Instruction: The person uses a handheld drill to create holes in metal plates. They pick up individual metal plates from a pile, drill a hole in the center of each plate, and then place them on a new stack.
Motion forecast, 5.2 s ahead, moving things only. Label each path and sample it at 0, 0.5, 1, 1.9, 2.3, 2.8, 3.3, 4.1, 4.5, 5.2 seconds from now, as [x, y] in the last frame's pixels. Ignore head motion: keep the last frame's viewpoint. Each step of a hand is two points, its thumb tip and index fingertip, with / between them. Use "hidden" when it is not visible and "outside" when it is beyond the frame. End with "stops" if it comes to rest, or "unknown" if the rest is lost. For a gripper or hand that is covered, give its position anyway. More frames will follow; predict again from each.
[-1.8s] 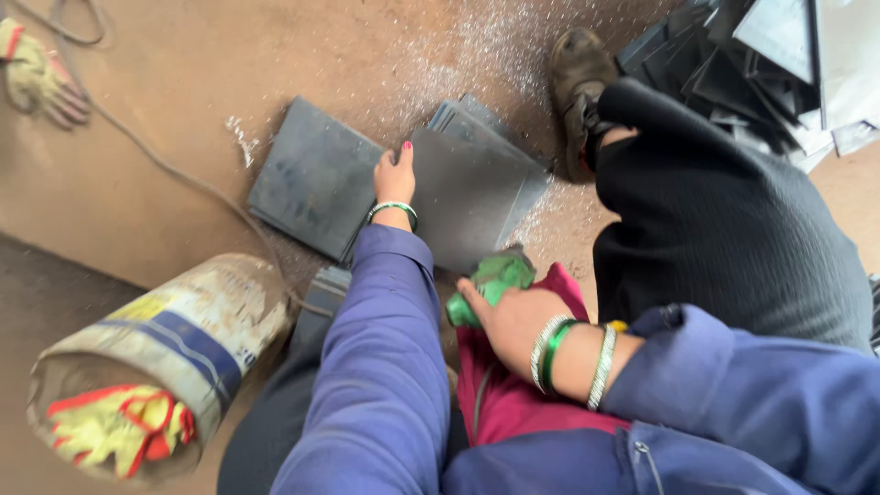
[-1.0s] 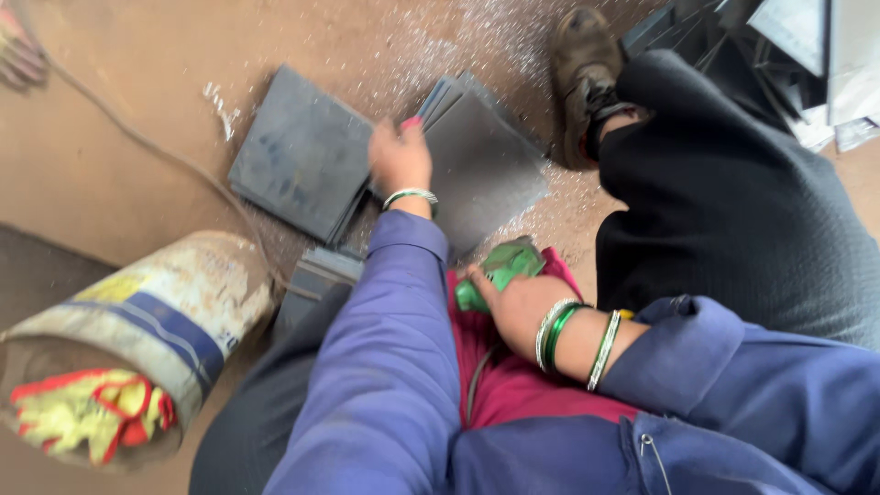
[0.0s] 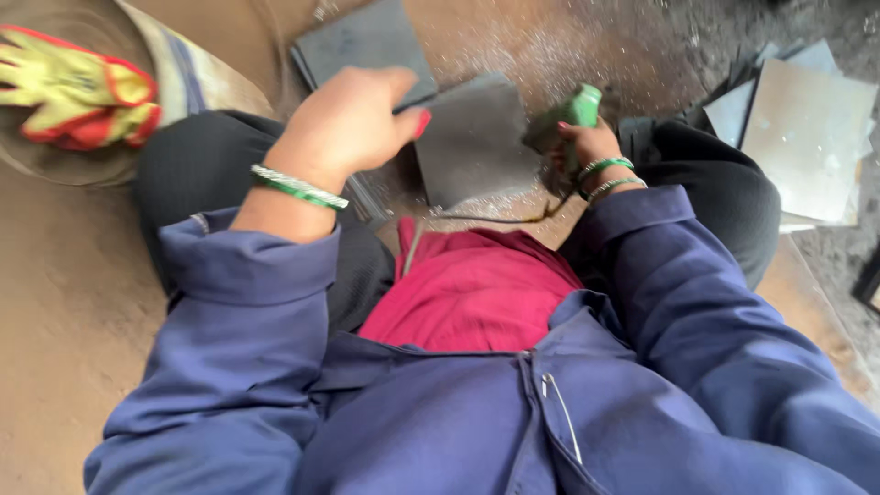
green corded drill: [567, 121] [539, 104] [545, 116] [544, 115] [541, 116] [541, 117] [544, 117] [534, 107] stops
left hand: [426, 117]/[400, 97] [387, 124]/[392, 84] [416, 94]/[406, 72] [424, 110]/[403, 101] [430, 109]/[409, 98] [431, 109]/[410, 95] [433, 108]/[416, 95] [447, 116]/[432, 104] [491, 116]/[468, 104] [561, 108]/[496, 105]
right hand: [556, 123]/[570, 117] [533, 103]/[540, 104] [547, 124]/[552, 125] [545, 118]/[554, 120] [542, 119]/[552, 122] [542, 119]/[550, 123] [545, 119]/[550, 124] [532, 119]/[545, 110] [522, 136]/[540, 100] [521, 128]/[557, 106]

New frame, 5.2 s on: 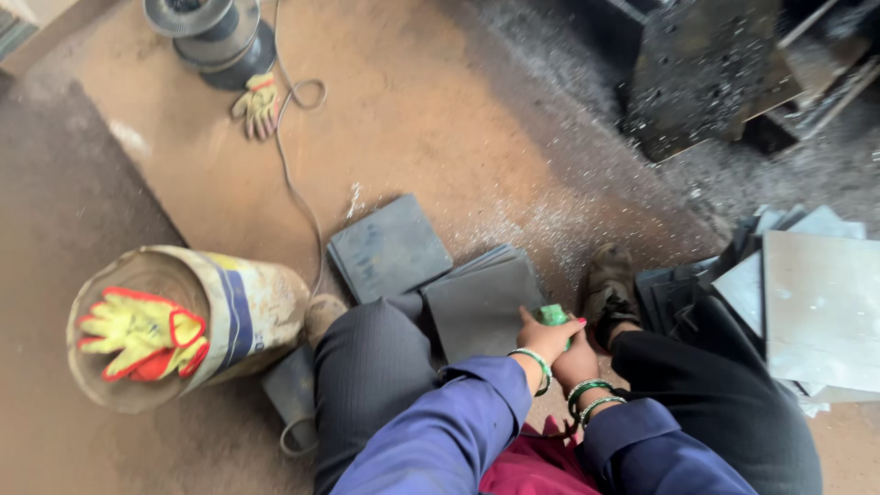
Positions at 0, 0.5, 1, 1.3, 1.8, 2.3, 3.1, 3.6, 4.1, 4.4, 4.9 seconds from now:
green corded drill: [553, 319] [554, 331] [550, 320] [550, 319] [555, 320] [563, 286] [548, 287] [550, 289] [552, 287] [551, 288] [545, 293]
left hand: [581, 326]/[517, 312] [585, 340]/[535, 315] [581, 329]/[533, 305] [579, 325]/[533, 302] [582, 328]/[532, 308] [550, 326]/[527, 312] [445, 294]/[429, 291] [453, 287]/[438, 283] [455, 287]/[438, 285] [459, 289]/[441, 284] [462, 290]/[444, 283]
right hand: [545, 343]/[574, 317] [545, 356]/[574, 325] [540, 346]/[568, 320] [541, 345]/[567, 319] [541, 342]/[566, 318] [550, 293]/[560, 287] [548, 294]/[555, 287] [550, 293]/[556, 289] [553, 291]/[558, 289] [551, 293]/[555, 291] [545, 300]/[551, 295]

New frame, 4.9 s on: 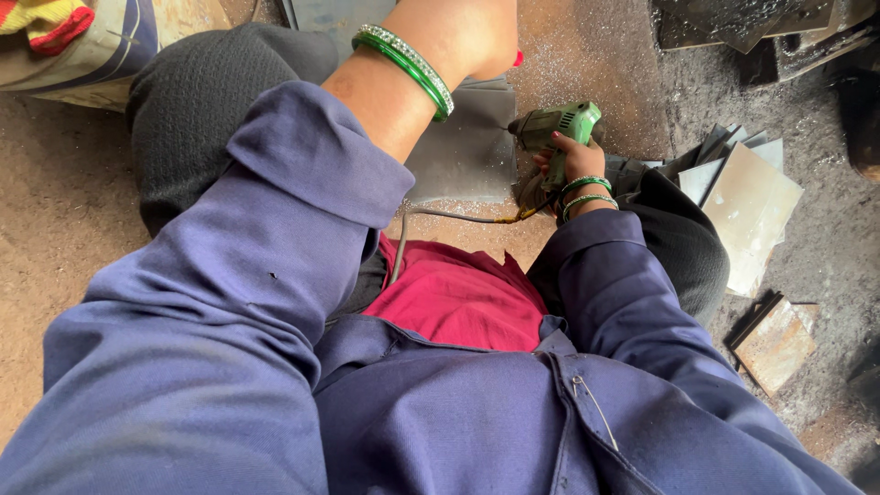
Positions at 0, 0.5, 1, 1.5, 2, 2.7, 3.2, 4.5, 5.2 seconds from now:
green corded drill: [558, 128] [597, 124] [577, 120] [580, 124] [581, 124] [575, 122] [569, 134] [502, 119] [499, 130]
left hand: [509, 42]/[488, 26] [617, 130]/[572, 93] [606, 136]/[551, 86] [613, 139]/[575, 111] [610, 140]/[575, 110] [604, 139]/[570, 110] [601, 115]/[540, 99] [416, 80]/[393, 48] unknown
right hand: [557, 134]/[561, 134] [571, 132]/[579, 132] [571, 145]/[606, 136] [567, 151]/[599, 141] [565, 147]/[592, 142] [562, 145]/[588, 141] [548, 143]/[582, 134] [508, 113]/[513, 114] [503, 127]/[507, 127]

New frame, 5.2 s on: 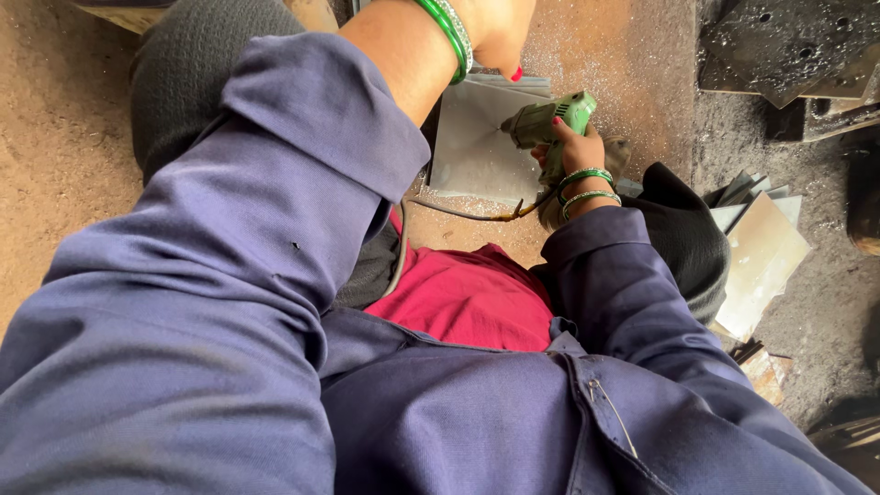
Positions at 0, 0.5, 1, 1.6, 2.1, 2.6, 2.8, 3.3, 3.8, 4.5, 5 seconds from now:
right hand: [557, 118]/[561, 120] [560, 121]/[564, 121] [564, 122]/[569, 122] [572, 123]/[574, 125] [564, 127]/[569, 127] [561, 127]/[565, 126] [562, 127]/[566, 127] [561, 128]/[565, 127] [559, 129]/[564, 127] [536, 131]/[571, 119] [544, 137]/[589, 118]

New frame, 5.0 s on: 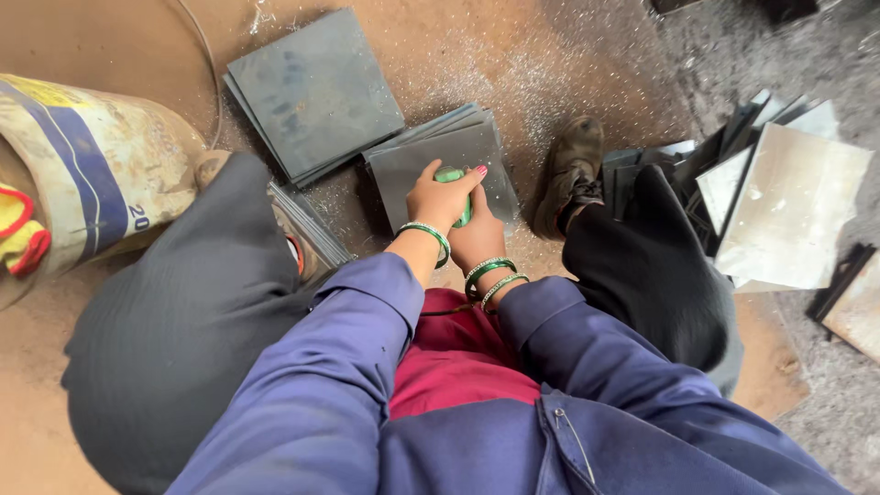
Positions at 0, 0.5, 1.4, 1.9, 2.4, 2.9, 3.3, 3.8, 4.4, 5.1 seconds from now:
green corded drill: [451, 182] [452, 181] [467, 191] [476, 180] [468, 199] [465, 187] [471, 189] [474, 190] [471, 186] [457, 171]
left hand: [484, 174]/[439, 165] [483, 171]/[444, 170] [484, 172]/[422, 160] [331, 191]/[301, 158] [362, 178]/[348, 154] [390, 181]/[377, 160] [395, 183]/[384, 164] [391, 179]/[384, 161] [395, 176]/[392, 162] [482, 179]/[417, 174]
right hand: [439, 213]/[471, 171] [438, 213]/[468, 173] [455, 212]/[484, 171] [473, 188]/[490, 160] [468, 201]/[475, 185] [455, 197]/[457, 187] [465, 197]/[467, 186] [469, 198]/[470, 187] [465, 194]/[466, 186] [449, 184]/[463, 160]

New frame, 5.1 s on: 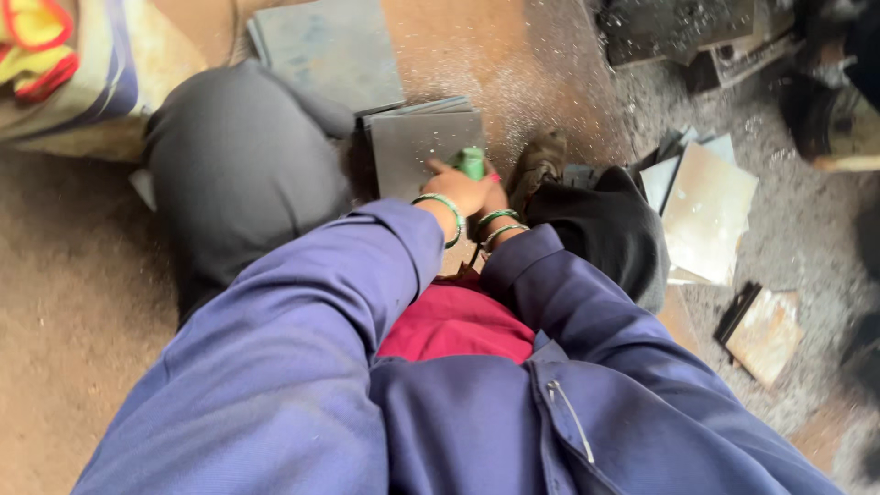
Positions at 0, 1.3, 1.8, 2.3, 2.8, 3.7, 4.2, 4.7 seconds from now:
green corded drill: [470, 166] [471, 174] [474, 174] [463, 180] [505, 132] [520, 171] [509, 168] [504, 163]
left hand: [493, 178]/[435, 160] [500, 174]/[469, 175] [505, 173]/[469, 176] [485, 127]/[439, 130] [403, 69]/[395, 71] outside outside [292, 24]/[320, 20]
right hand: [460, 176]/[475, 159] [466, 193]/[487, 169] [470, 189]/[491, 166] [456, 190]/[475, 170] [502, 138]/[511, 129] [518, 171]/[525, 165] [511, 170]/[518, 166] [510, 163]/[514, 156]

